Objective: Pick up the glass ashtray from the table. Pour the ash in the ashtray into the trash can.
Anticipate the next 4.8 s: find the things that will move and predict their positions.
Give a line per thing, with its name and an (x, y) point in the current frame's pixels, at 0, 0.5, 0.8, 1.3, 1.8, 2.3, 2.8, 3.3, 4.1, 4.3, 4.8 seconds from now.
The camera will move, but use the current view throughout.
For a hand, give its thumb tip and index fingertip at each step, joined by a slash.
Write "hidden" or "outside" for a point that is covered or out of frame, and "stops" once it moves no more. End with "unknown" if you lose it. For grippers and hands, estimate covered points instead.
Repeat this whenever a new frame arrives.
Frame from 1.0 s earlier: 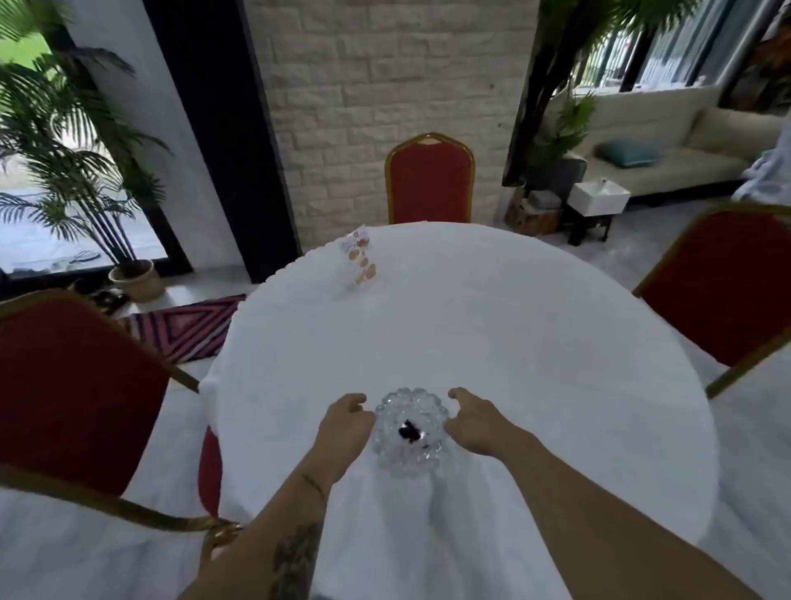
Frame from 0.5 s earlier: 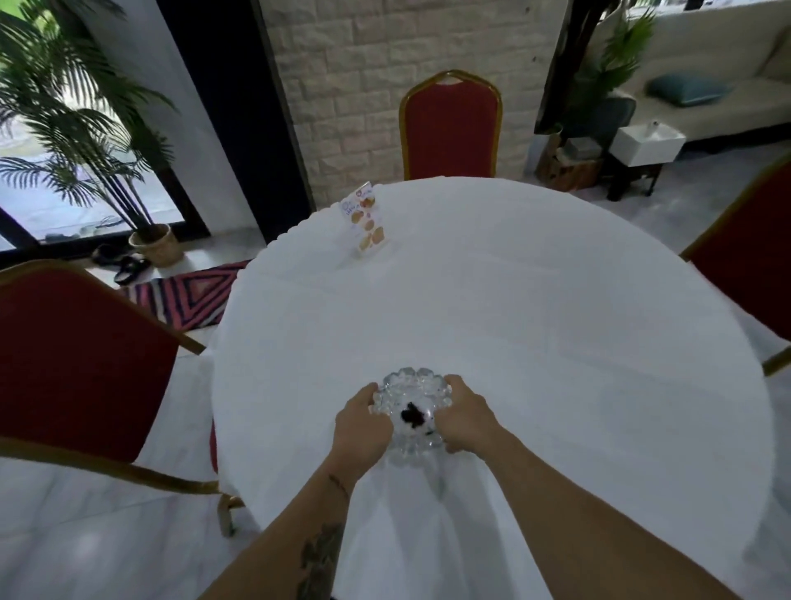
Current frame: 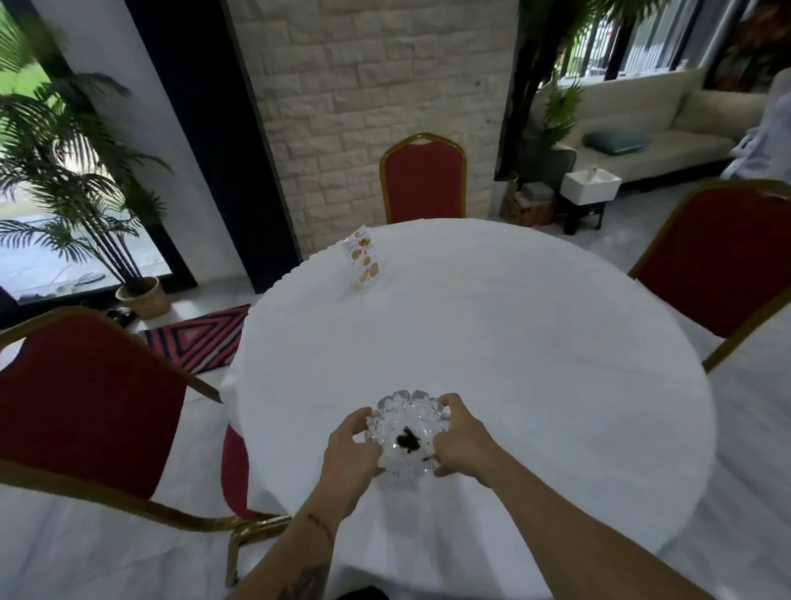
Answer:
glass ashtray: (408, 432) outside outside outside outside outside outside outside outside outside outside
left hand: (387, 436)/(377, 410) outside/(237, 560) outside outside outside outside outside outside outside outside outside
right hand: (441, 448)/(431, 410) outside/(313, 553) outside outside outside outside outside outside outside outside outside

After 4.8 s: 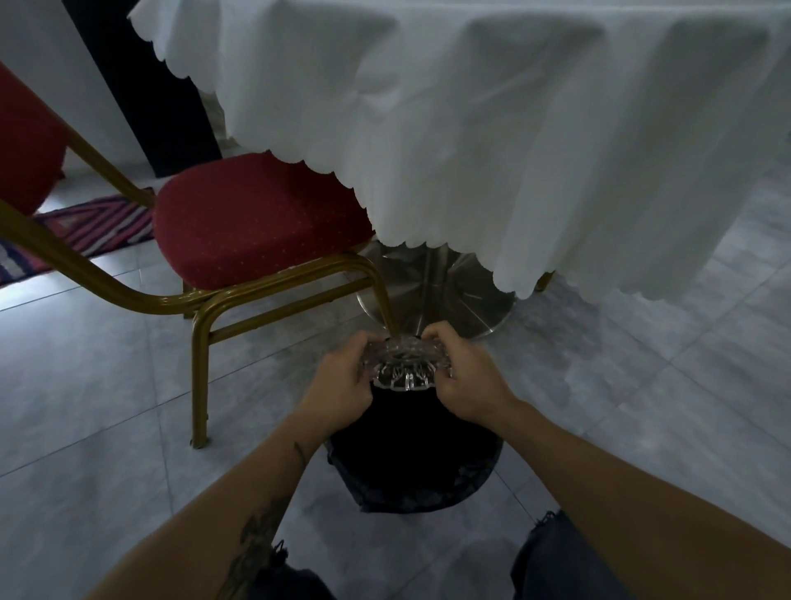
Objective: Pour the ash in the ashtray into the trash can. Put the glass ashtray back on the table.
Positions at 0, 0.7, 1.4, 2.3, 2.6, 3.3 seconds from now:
glass ashtray: (404, 364) (397, 384) (328, 89) outside outside outside
left hand: (371, 366)/(384, 345) (361, 367)/(371, 350) (179, 22)/(235, 31) outside outside outside
right hand: (441, 369)/(422, 345) (424, 381)/(411, 352) (434, 98)/(387, 40) outside outside outside

